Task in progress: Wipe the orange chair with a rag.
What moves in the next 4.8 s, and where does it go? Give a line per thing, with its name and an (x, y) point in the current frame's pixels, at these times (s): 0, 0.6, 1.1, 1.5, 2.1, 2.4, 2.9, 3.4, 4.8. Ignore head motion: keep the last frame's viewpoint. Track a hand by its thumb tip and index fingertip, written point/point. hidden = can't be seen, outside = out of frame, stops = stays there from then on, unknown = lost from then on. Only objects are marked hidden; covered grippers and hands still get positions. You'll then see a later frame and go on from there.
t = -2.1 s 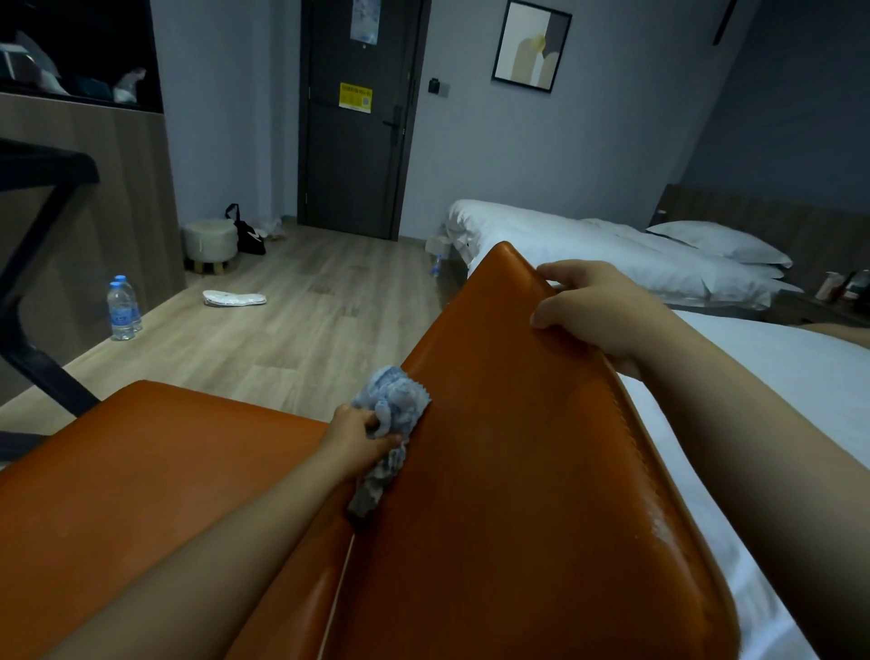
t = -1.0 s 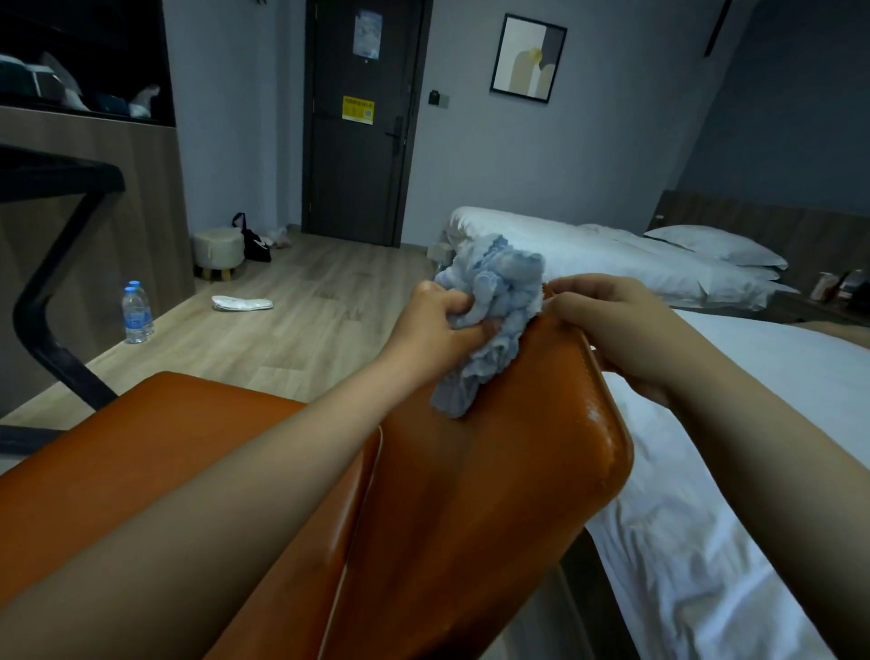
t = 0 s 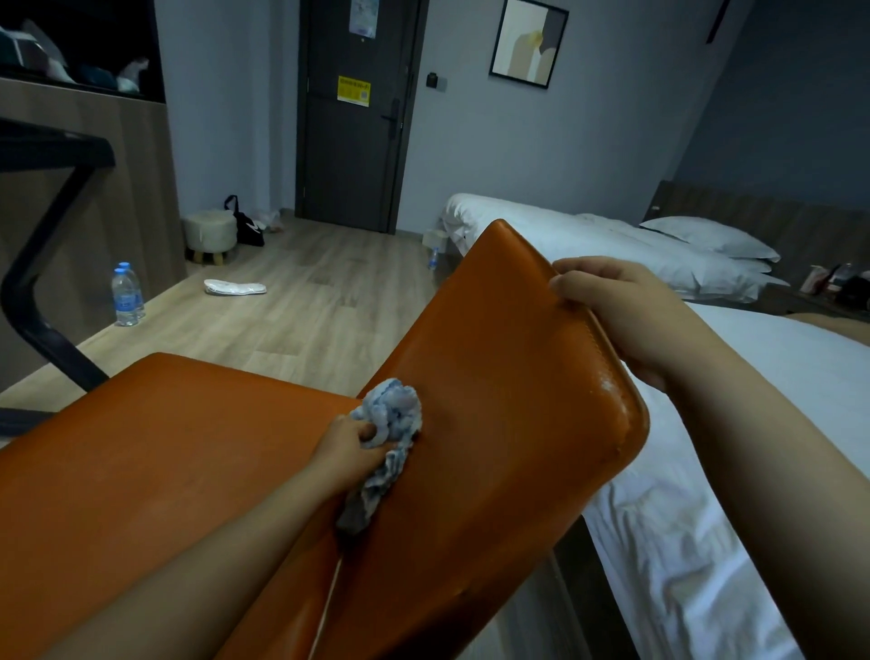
light blue rag: (385, 438) (442, 339) (516, 323) (464, 374) (364, 500) (364, 489) (429, 416) (461, 403) (497, 420)
left hand: (387, 442)/(365, 450) (435, 325)/(406, 356) (518, 320)/(502, 353) (469, 383)/(432, 405) (369, 504)/(331, 510) (365, 478)/(332, 495) (422, 415)/(375, 445) (467, 411)/(395, 457) (479, 462)/(474, 476)
right hand: (555, 273)/(541, 262) (567, 266)/(549, 271) (589, 291)/(555, 291) (595, 288)/(557, 289) (590, 295)/(553, 300) (593, 297)/(556, 299) (584, 307)/(558, 291) (615, 333)/(577, 312) (620, 355)/(574, 322)

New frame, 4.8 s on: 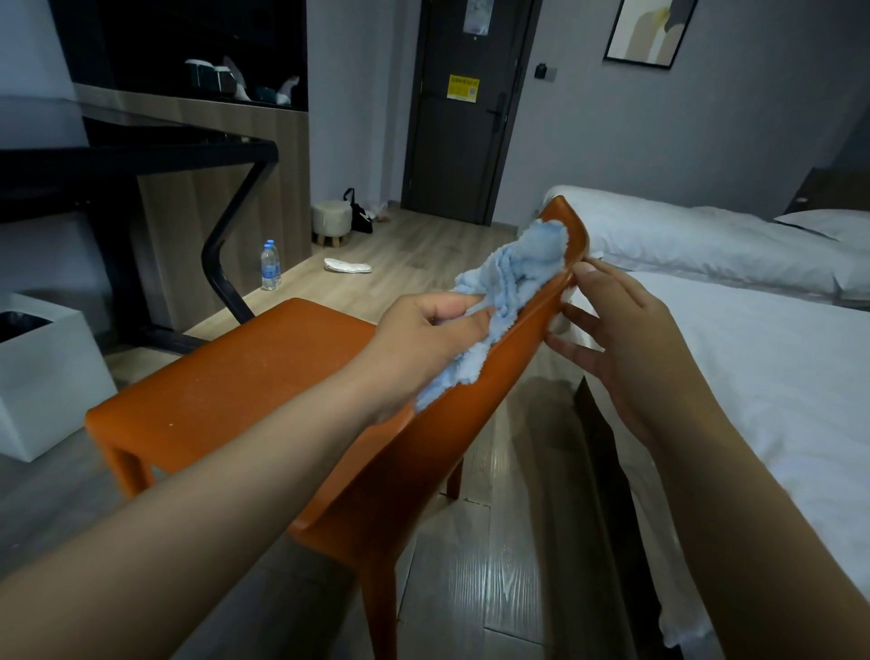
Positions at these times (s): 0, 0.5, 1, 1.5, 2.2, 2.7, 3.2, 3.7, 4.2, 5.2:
light blue rag: (503, 297) (433, 372) (400, 407) (347, 461) (284, 495) (226, 480) (271, 391) (381, 331) (403, 353) (347, 319)
left hand: (487, 315)/(488, 334) (421, 388)/(436, 399) (392, 420)/(399, 438) (346, 470)/(350, 477) (285, 489)/(250, 436) (223, 462)/(223, 418) (206, 386)/(206, 368) (248, 340)/(247, 326) (280, 352)/(270, 329) (284, 353)/(275, 335)
right hand: (582, 259)/(567, 246) (558, 295)/(561, 270) (501, 348)/(564, 292) (486, 374)/(555, 310) (336, 471)/(346, 420) (216, 494)/(266, 405) (289, 376)/(304, 355) (394, 324)/(410, 300) (379, 346)/(418, 325) (328, 312)/(349, 298)

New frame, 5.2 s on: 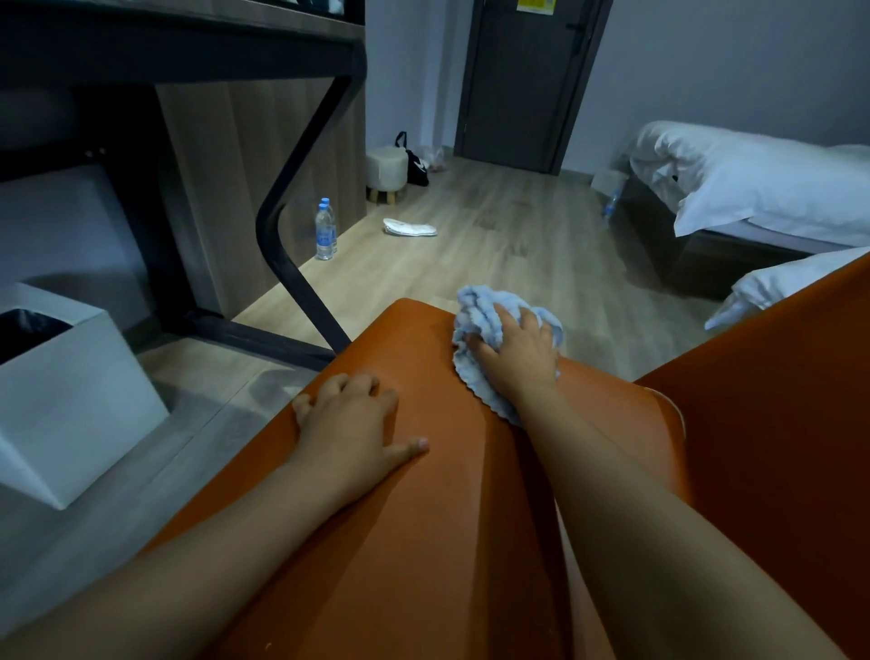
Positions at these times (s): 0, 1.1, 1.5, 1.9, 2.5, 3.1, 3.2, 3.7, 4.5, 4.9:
light blue rag: (498, 340) (473, 301) (611, 363) (660, 468) (633, 451) (533, 398) (519, 390) (433, 341) (555, 403) (666, 535)
left hand: (432, 429)/(401, 382) (432, 436)/(403, 390) (451, 435)/(415, 395) (460, 529)/(419, 431) (459, 522)/(417, 425) (376, 487)/(333, 399) (376, 486)/(332, 398) (372, 484)/(333, 398) (375, 486)/(333, 400) (386, 532)/(350, 413)
right hand: (471, 332)/(496, 304) (477, 285)/(469, 279) (627, 347)/(626, 317) (640, 465)/(659, 429) (596, 447)/(635, 403) (499, 401)/(529, 356) (485, 393)/(514, 349) (402, 353)/(425, 313) (576, 404)/(575, 373) (650, 518)/(671, 489)

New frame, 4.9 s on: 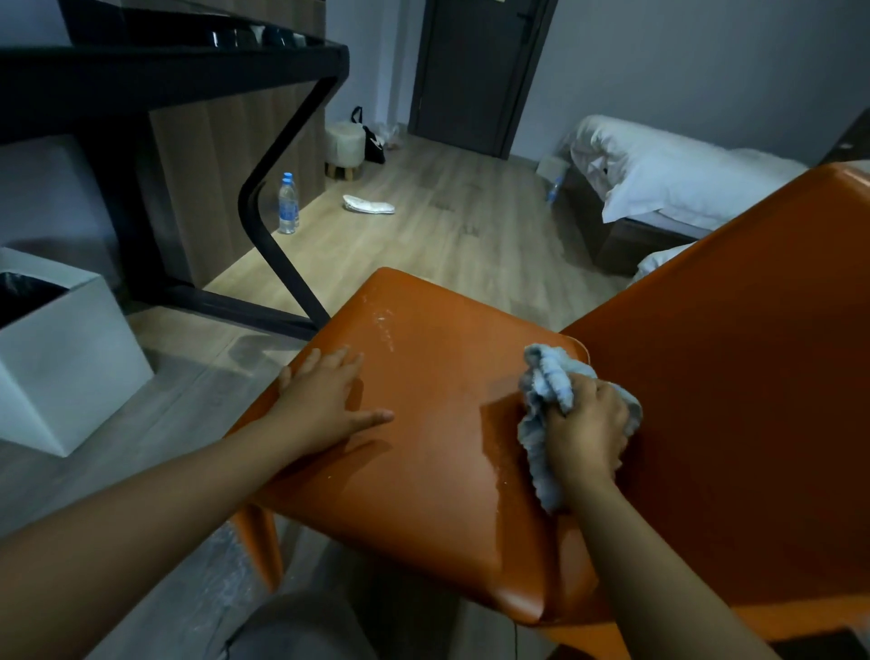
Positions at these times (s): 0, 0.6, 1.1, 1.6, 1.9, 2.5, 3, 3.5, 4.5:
light blue rag: (564, 408) (540, 413) (495, 387) (432, 343) (383, 317) (481, 351) (550, 472) (504, 442) (367, 365)
left hand: (395, 410)/(361, 343) (374, 422)/(334, 358) (374, 420)/(335, 359) (358, 413)/(326, 356) (355, 414)/(327, 355) (358, 415)/(326, 357) (373, 456)/(341, 382) (352, 453)/(321, 386) (307, 457)/(277, 392)
right hand: (555, 398)/(568, 383) (508, 419)/(542, 384) (464, 393)/(496, 360) (403, 352)/(430, 321) (370, 329)/(382, 304) (498, 351)/(484, 348) (528, 486)/(557, 438) (477, 462)/(505, 420) (383, 373)/(386, 345)

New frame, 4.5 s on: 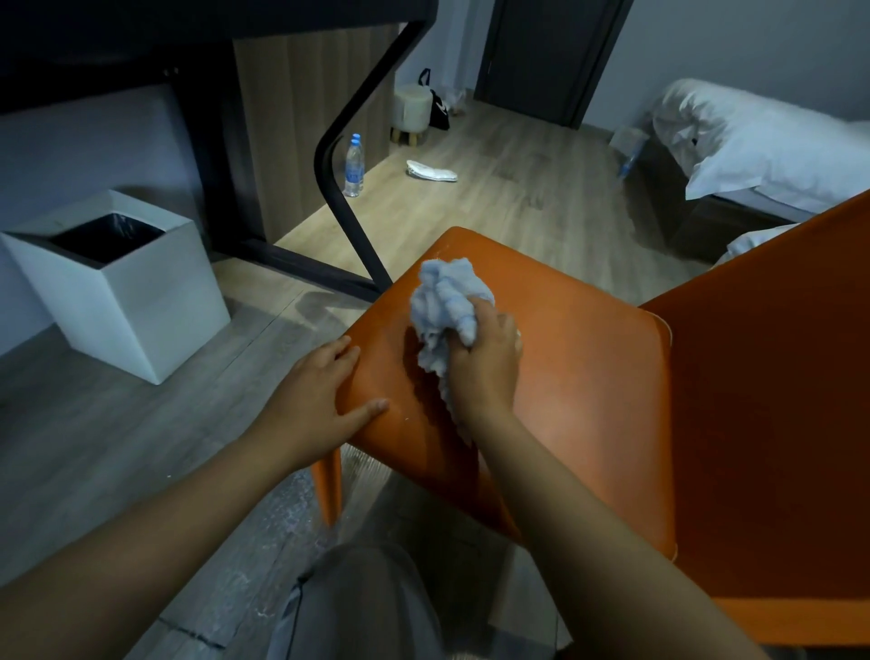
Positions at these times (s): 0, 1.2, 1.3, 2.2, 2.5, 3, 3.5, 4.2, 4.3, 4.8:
light blue rag: (446, 316) (523, 424) (505, 416) (369, 382) (394, 392) (400, 386) (425, 301) (473, 251) stops
left hand: (387, 396)/(359, 334) (379, 394)/(352, 338) (367, 389)/(347, 338) (285, 373)/(274, 337) (396, 372)/(361, 293) (441, 394)/(412, 322) (447, 281)/(432, 247) (488, 236)/(470, 210) (491, 240)/(474, 213) (495, 245)/(468, 220)
right hand: (462, 325)/(465, 297) (488, 454)/(520, 401) (472, 444)/(505, 390) (350, 400)/(378, 332) (476, 382)/(492, 346) (499, 339)/(513, 315) (500, 334)/(511, 310) (505, 328)/(508, 305) stops

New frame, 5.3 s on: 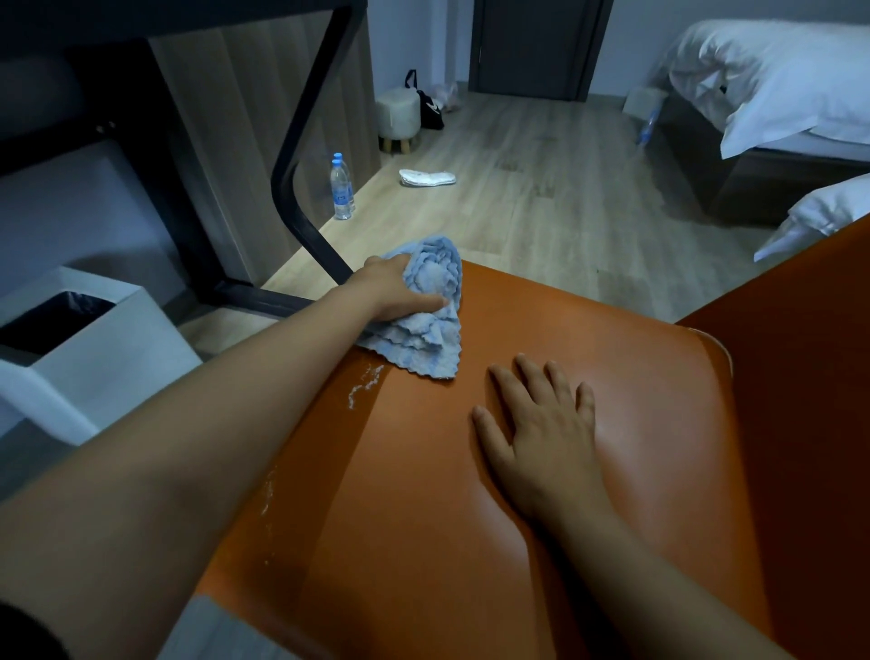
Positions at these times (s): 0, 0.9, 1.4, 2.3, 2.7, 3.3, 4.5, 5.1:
light blue rag: (421, 308) (327, 425) (259, 520) (197, 560) (258, 558) (171, 607) hidden hidden
left hand: (444, 302)/(415, 266) (363, 410)/(339, 352) (300, 487)/(280, 423) (229, 531)/(187, 463) (310, 554)/(234, 441) (192, 574)/(147, 516) unknown
right hand: (482, 408)/(492, 363) (480, 406)/(495, 365) (481, 407)/(496, 366) (483, 408)/(498, 368) (483, 410)/(498, 368) (497, 418)/(507, 383) unknown

